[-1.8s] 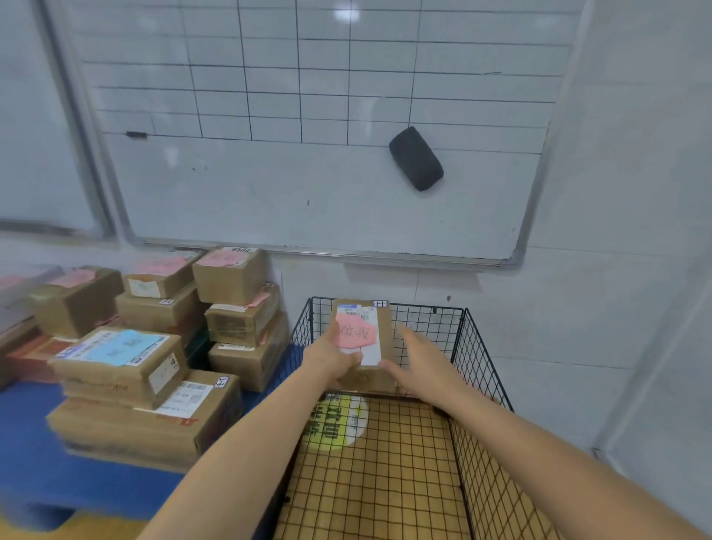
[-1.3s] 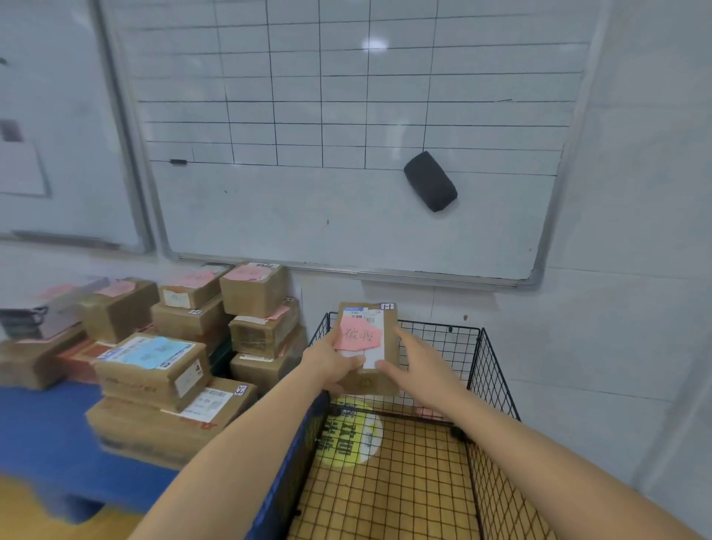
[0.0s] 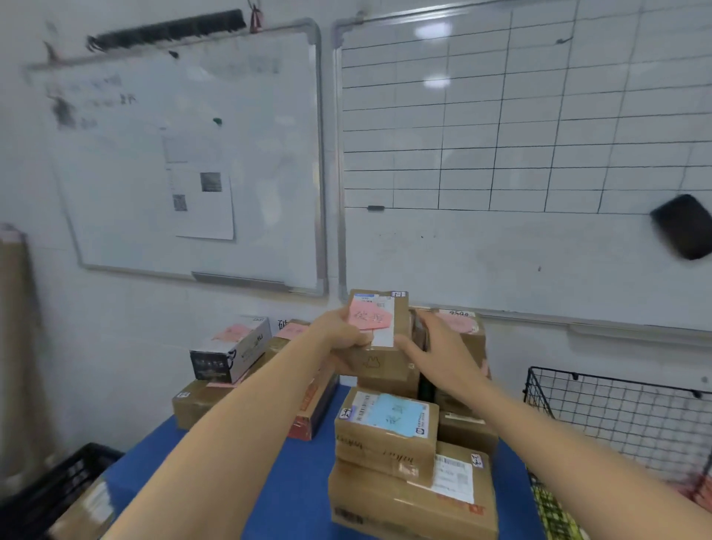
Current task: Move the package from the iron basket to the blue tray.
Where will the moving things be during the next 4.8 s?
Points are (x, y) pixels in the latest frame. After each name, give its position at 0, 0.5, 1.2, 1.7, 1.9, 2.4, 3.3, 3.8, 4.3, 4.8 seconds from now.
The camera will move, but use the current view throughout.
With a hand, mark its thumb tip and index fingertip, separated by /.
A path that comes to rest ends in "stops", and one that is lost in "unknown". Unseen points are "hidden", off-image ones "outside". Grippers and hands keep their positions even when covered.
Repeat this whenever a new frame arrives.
small cardboard box with pink note: (379, 332) (292, 329) (237, 324) (249, 332) (250, 332) (250, 323) stops
left hand: (369, 339)/(356, 311) (269, 331)/(269, 310) (210, 318)/(211, 301) (220, 321)/(224, 308) (223, 315)/(227, 305) (234, 297)/(234, 278) (405, 316)/(392, 282) (603, 397)/(566, 347) outside/(684, 432) outside/(707, 501)
right hand: (395, 334)/(402, 308) (290, 333)/(311, 310) (212, 321)/(236, 303) (222, 328)/(238, 307) (224, 326)/(244, 305) (229, 315)/(254, 294) (403, 331)/(426, 296) (605, 404)/(636, 368) outside outside

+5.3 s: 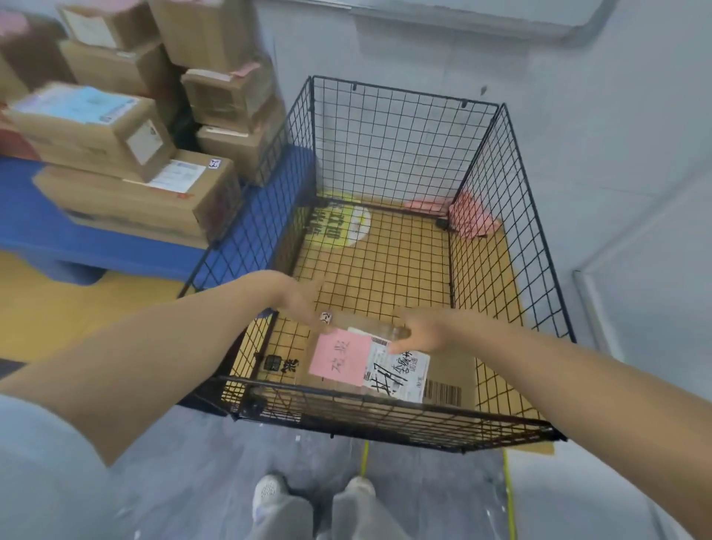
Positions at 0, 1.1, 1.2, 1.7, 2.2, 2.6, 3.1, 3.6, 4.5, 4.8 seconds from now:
long cardboard box with pink note and scribbled white label: (385, 371) (373, 327) (366, 316) (362, 317) (364, 298) (362, 291) (368, 238) (387, 127) (250, 3) outside
left hand: (334, 332)/(319, 272) (340, 308)/(325, 249) (350, 310)/(330, 242) (356, 348)/(337, 265) (364, 326)/(345, 269) (364, 322)/(344, 264) (365, 260)/(346, 203) (388, 143)/(354, 76) (268, 41)/outside outside
right hand: (385, 349)/(391, 313) (384, 313)/(394, 276) (373, 320)/(385, 265) (371, 346)/(387, 283) (369, 326)/(395, 268) (370, 320)/(394, 258) (395, 227)/(417, 183) (449, 93)/(491, 40) outside outside

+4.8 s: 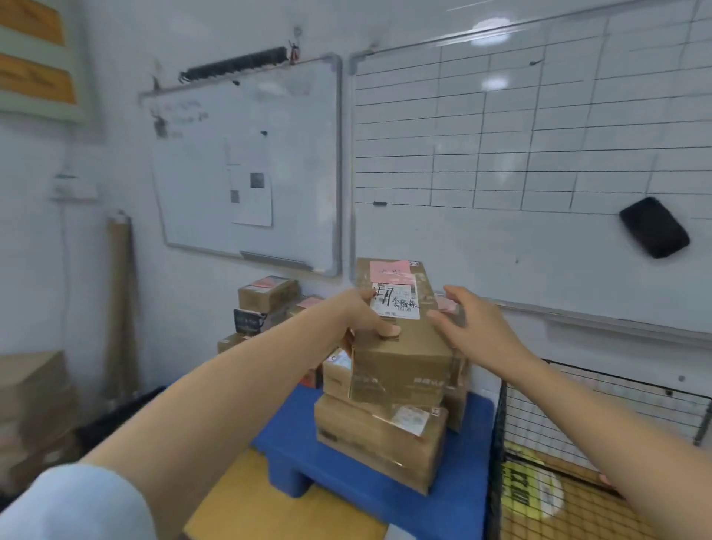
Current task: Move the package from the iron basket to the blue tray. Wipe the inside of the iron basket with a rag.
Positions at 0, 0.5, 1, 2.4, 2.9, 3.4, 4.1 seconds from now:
long cardboard box with pink note and scribbled white label: (399, 328) (243, 327) (213, 353) (234, 369) (252, 382) stops
left hand: (399, 336)/(377, 294) (240, 331)/(222, 302) (214, 353)/(186, 332) (235, 359)/(218, 351) (274, 323)/(273, 298) (327, 344)/(338, 319) (664, 442)/(647, 387)
right hand: (427, 308)/(439, 282) (243, 305)/(257, 279) (214, 318)/(231, 295) (242, 353)/(253, 328) (269, 336)/(283, 313) (375, 342)/(391, 321) (670, 436)/(672, 387)

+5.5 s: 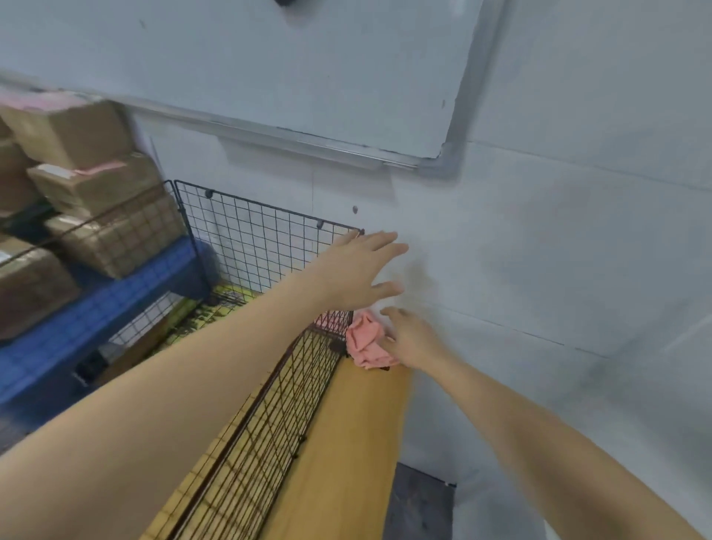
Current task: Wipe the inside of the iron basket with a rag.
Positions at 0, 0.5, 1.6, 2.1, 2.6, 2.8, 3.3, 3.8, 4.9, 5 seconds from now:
pink rag: (368, 340) (365, 343) (422, 217) (77, 213) (137, 323) (130, 333) (159, 365) (163, 367) (171, 371) (170, 371)
left hand: (403, 281)/(408, 237) (384, 297)/(390, 240) (350, 245)/(350, 189) (40, 264)/(78, 187) (90, 233)/(117, 180) (116, 217)/(143, 171) (168, 224)/(188, 183) (184, 215)/(199, 173) (188, 226)/(205, 178) (195, 221)/(212, 179)
right hand: (379, 334)/(384, 312) (368, 359)/(354, 342) (425, 154)/(439, 125) outside/(28, 40) (112, 276)/(142, 257) (97, 305)/(153, 274) (146, 366)/(168, 326) (153, 373)/(168, 333) (155, 373)/(159, 346) (162, 373)/(158, 341)

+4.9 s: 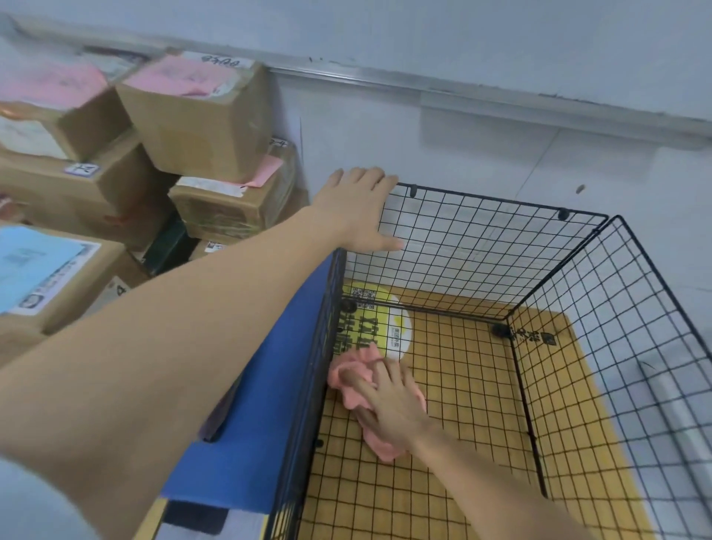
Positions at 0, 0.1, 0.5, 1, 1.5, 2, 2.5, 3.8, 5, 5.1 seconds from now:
pink rag: (370, 399) (371, 400) (359, 337) (362, 339) (452, 345) (474, 345) (405, 343) (437, 378) (423, 447) (465, 456)
left hand: (405, 238)/(396, 169) (415, 231)/(404, 169) (446, 248)/(450, 173) (445, 225)/(435, 162) (445, 224)/(435, 175) (449, 228)/(434, 175) (454, 238)/(433, 175) (451, 237)/(434, 176) (451, 258)/(439, 182) (447, 255)/(440, 181)
right hand: (353, 405)/(341, 373) (359, 402)/(342, 369) (336, 330)/(352, 303) (346, 343)/(348, 316) (452, 341)/(450, 312) (457, 347)/(476, 320) (396, 325)/(411, 328) (428, 369)/(451, 363) (411, 442)/(428, 423) (455, 447)/(473, 430)

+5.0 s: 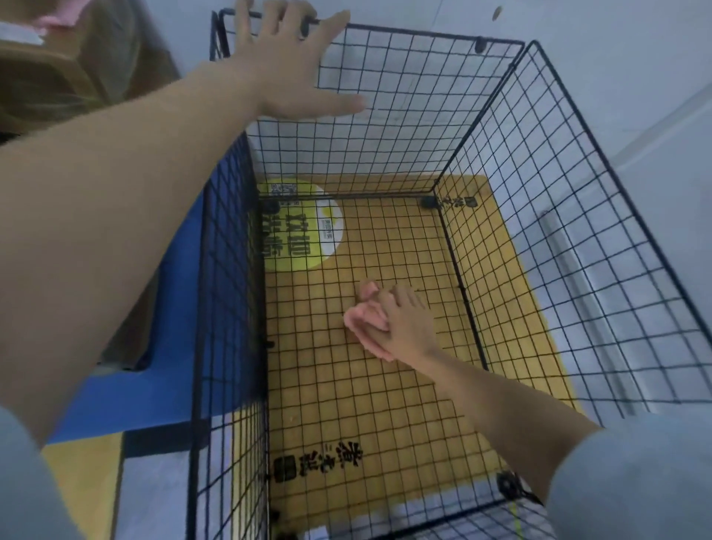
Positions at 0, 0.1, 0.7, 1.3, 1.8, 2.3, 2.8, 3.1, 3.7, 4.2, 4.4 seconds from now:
pink rag: (370, 321) (408, 318) (301, 397) (303, 402) (440, 380) (364, 449) (354, 463) (459, 439) (308, 535) (462, 479) (486, 470)
left hand: (365, 110)/(337, 10) (360, 107)/(337, 8) (352, 126)/(334, 22) (448, 258)/(439, 128) (410, 272)/(393, 216) (407, 332)/(414, 223) (401, 343)/(411, 220) (399, 340)/(410, 217) (402, 328)/(407, 208) (396, 333)/(402, 208) (396, 332)/(406, 208)
right hand: (359, 319)/(372, 299) (398, 313)/(413, 295) (291, 402)/(285, 372) (298, 422)/(280, 388) (432, 394)/(424, 361) (353, 450)/(333, 423) (351, 481)/(329, 450) (454, 460)/(437, 422) outside/(280, 534) (459, 498)/(435, 469) (484, 498)/(462, 461)

